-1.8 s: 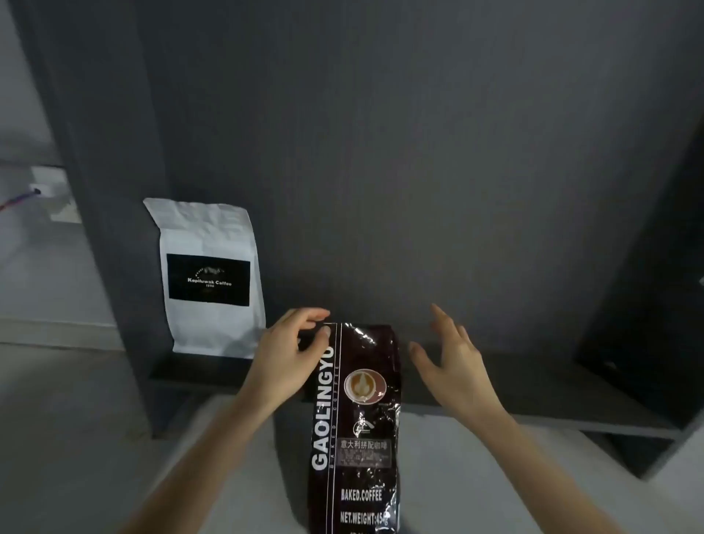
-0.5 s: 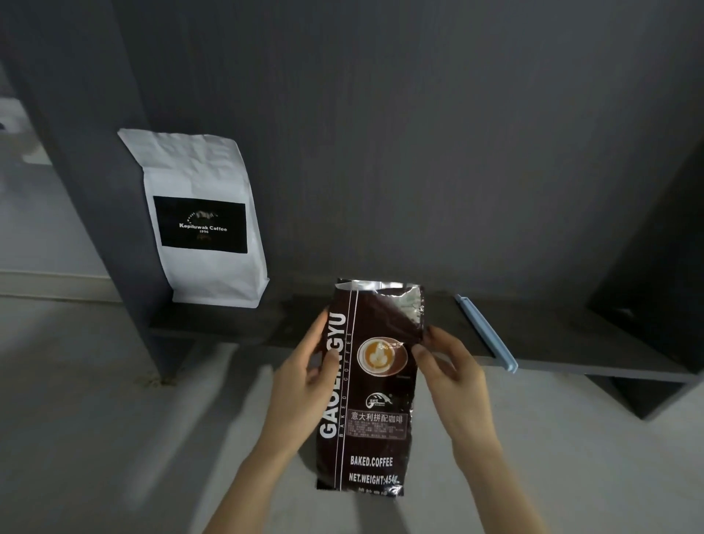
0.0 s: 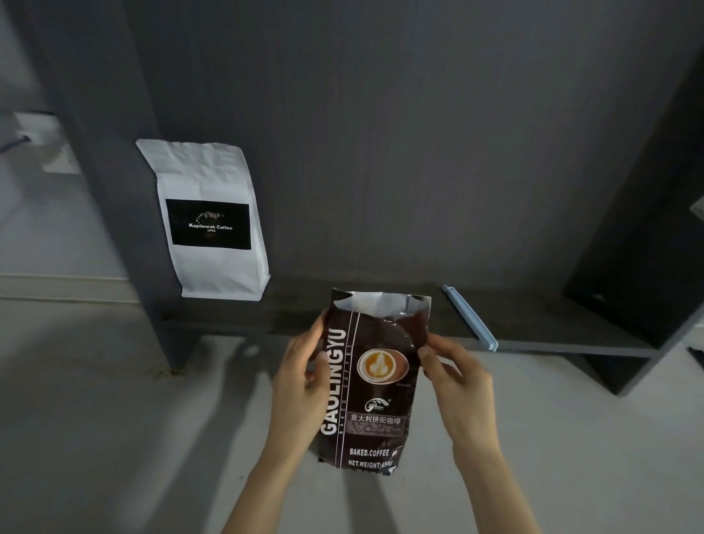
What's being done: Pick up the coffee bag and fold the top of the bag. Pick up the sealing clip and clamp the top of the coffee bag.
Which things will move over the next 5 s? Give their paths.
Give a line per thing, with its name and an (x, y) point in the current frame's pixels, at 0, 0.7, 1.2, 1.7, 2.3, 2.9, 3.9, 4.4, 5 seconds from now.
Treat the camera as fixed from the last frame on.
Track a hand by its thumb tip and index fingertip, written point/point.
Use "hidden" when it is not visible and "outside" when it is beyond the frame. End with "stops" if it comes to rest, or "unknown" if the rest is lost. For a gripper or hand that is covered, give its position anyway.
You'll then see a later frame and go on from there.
dark brown coffee bag: (372, 382) (379, 398) (372, 414) (372, 413) (373, 412) (391, 401) (389, 396) (391, 399) (391, 409)
light blue sealing clip: (470, 317) (470, 317) (470, 317) (470, 317) (470, 317) (470, 317) (470, 319) (456, 312) (419, 383)
left hand: (327, 348)/(324, 308) (337, 358)/(346, 349) (332, 356)/(348, 354) (352, 394)/(351, 353) (345, 385)/(350, 369) (365, 374)/(372, 366) (361, 373)/(372, 368) (358, 377)/(348, 357) (362, 372)/(371, 370)
right hand: (423, 347)/(419, 334) (427, 358)/(427, 350) (438, 362)/(415, 361) (407, 390)/(409, 367) (407, 392)/(406, 376) (426, 379)/(425, 362) (486, 340)/(491, 334) (505, 335)/(493, 332) (466, 392)/(446, 388)

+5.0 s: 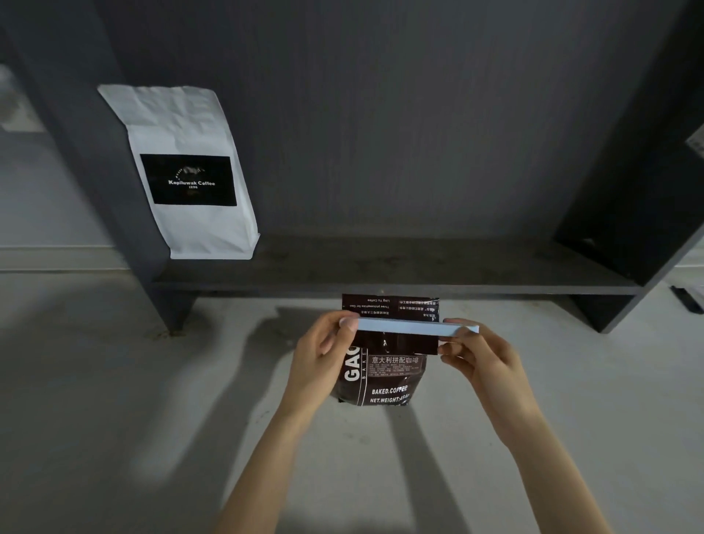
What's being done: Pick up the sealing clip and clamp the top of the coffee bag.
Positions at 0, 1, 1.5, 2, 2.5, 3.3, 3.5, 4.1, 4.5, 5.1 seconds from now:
light blue sealing clip: (411, 327) (393, 340) (405, 332) (404, 346) (470, 280) (391, 307) (388, 307) (386, 313) stops
left hand: (355, 319)/(364, 316) (349, 315)/(364, 317) (344, 310)/(357, 312) (341, 311)/(355, 310) (350, 324)/(350, 301) (347, 336)/(341, 291) (348, 337)/(341, 291) (350, 319)/(346, 297) (351, 320)/(351, 300) (351, 319)/(346, 304)
right hand: (457, 332)/(437, 330) (410, 345)/(403, 328) (420, 346)/(418, 330) (446, 370)/(434, 354) (518, 317)/(506, 303) (435, 310)/(429, 291) (431, 309)/(425, 290) (434, 312)/(429, 294) (362, 310)/(360, 281) (356, 311)/(353, 292)

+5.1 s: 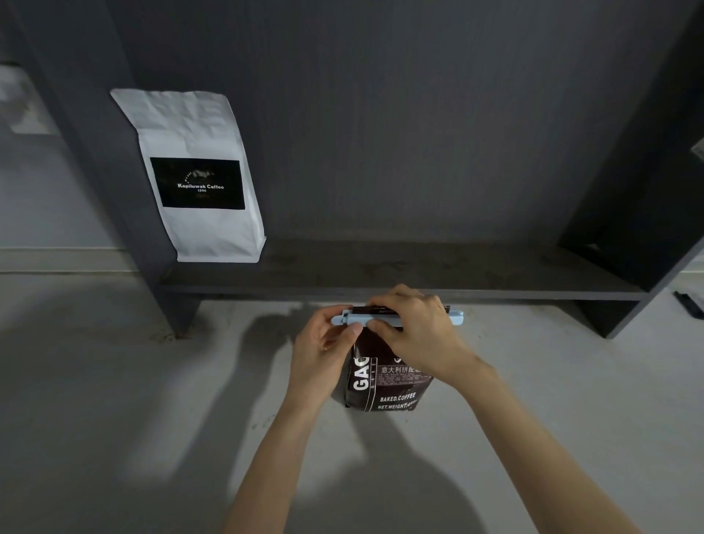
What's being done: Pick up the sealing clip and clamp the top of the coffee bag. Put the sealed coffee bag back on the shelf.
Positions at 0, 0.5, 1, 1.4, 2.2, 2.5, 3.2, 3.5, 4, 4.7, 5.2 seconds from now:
dark brown coffee bag: (388, 360) (386, 361) (387, 362) (387, 362) (385, 362) (388, 361) (393, 352) (390, 348) (380, 337) (310, 197) (301, 205)
light blue sealing clip: (397, 318) (397, 320) (398, 322) (399, 324) (400, 325) (398, 323) (395, 308) (391, 300) (378, 283) (309, 142) (299, 152)
left hand: (360, 323)/(356, 309) (360, 324)/(355, 316) (361, 327)/(357, 315) (358, 327)/(358, 316) (354, 327)/(356, 321) (354, 326)/(357, 318) (358, 366)/(349, 321) (356, 382)/(345, 347) (343, 364)/(334, 337) (273, 227)/(268, 202) (272, 230)/(266, 216)
right hand: (366, 316)/(363, 296) (367, 315)/(364, 293) (367, 317)/(362, 294) (367, 317)/(362, 295) (370, 319)/(362, 298) (365, 317)/(360, 296) (419, 366)/(425, 337) (417, 385)/(419, 344) (417, 370)/(408, 327) (345, 232)/(343, 199) (338, 238)/(336, 207)

